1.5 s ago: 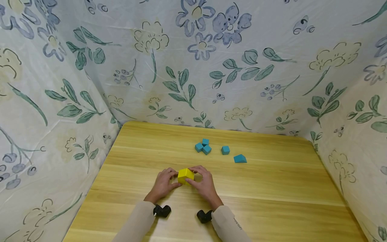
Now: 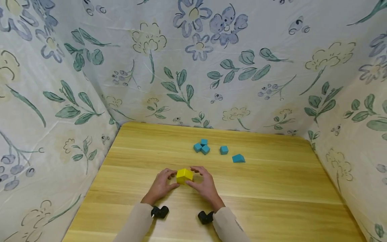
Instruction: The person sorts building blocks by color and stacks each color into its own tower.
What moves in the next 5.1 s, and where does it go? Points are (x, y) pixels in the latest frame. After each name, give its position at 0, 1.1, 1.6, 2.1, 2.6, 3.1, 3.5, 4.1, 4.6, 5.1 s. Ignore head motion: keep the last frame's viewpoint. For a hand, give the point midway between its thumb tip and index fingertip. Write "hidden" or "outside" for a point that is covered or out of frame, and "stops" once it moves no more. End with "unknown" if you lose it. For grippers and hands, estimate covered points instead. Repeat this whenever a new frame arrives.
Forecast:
blue cube block: (224, 150) (224, 150) (224, 150) (224, 150) (224, 150) (224, 150) (223, 152) (226, 159) (228, 169) (217, 180)
left hand: (181, 181) (222, 190) (226, 163) (226, 155) (225, 152) (226, 151) (225, 153) (228, 160) (229, 170) (219, 181)
right hand: (191, 175) (231, 176) (231, 161) (231, 153) (229, 150) (229, 151) (228, 154) (231, 161) (232, 171) (222, 182)

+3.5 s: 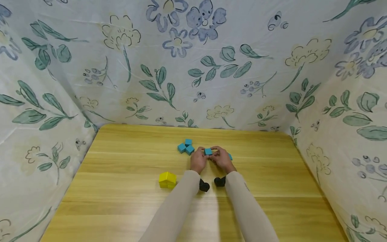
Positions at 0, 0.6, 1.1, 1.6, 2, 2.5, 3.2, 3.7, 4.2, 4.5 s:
blue cube block: (208, 152) (211, 159) (212, 169) (201, 181) (195, 188) (192, 189) stops
left hand: (210, 153) (212, 160) (213, 170) (203, 182) (197, 188) (194, 190) stops
right hand: (213, 153) (216, 160) (217, 171) (207, 182) (200, 189) (196, 191) (196, 191) (199, 189) (206, 166) (201, 155)

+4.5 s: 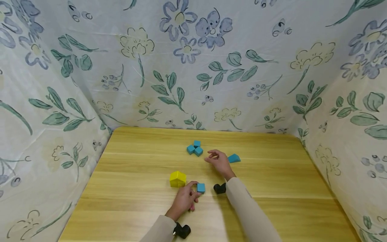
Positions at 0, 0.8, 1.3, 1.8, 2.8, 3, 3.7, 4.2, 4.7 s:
blue cube block: (199, 151) (199, 151) (199, 151) (202, 152) (211, 182) (211, 185) (209, 187) stops
right hand: (209, 156) (202, 153) (203, 152) (205, 152) (214, 184) (214, 187) (212, 189) stops

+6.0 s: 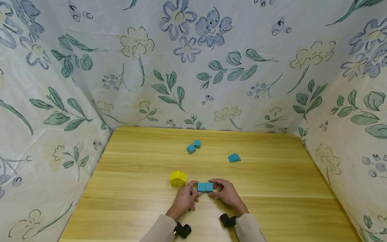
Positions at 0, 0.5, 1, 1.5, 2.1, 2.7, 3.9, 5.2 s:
blue cube block: (197, 144) (197, 144) (197, 144) (197, 144) (197, 144) (201, 148) (205, 180) (203, 185)
right hand: (211, 189) (218, 182) (210, 151) (202, 144) (201, 145) (204, 148) (208, 181) (205, 188)

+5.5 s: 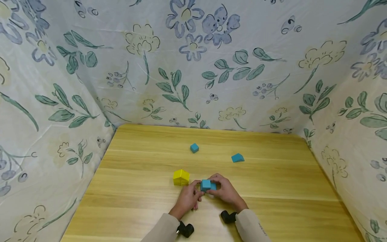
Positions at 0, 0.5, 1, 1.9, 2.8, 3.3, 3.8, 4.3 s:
blue cube block: (194, 148) (194, 148) (194, 148) (194, 148) (195, 149) (199, 151) (211, 158) (216, 172)
right hand: (208, 188) (209, 188) (211, 184) (202, 147) (198, 150) (202, 152) (213, 158) (219, 173)

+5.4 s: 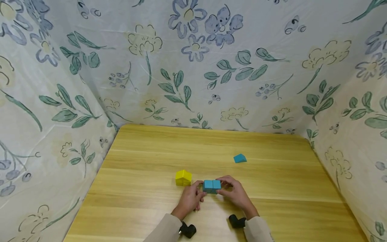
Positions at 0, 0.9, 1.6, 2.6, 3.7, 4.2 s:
blue triangular block: (240, 159) (240, 159) (240, 159) (239, 159) (230, 167) (218, 177)
right hand: (219, 185) (239, 178) (246, 160) (244, 161) (234, 169) (221, 178)

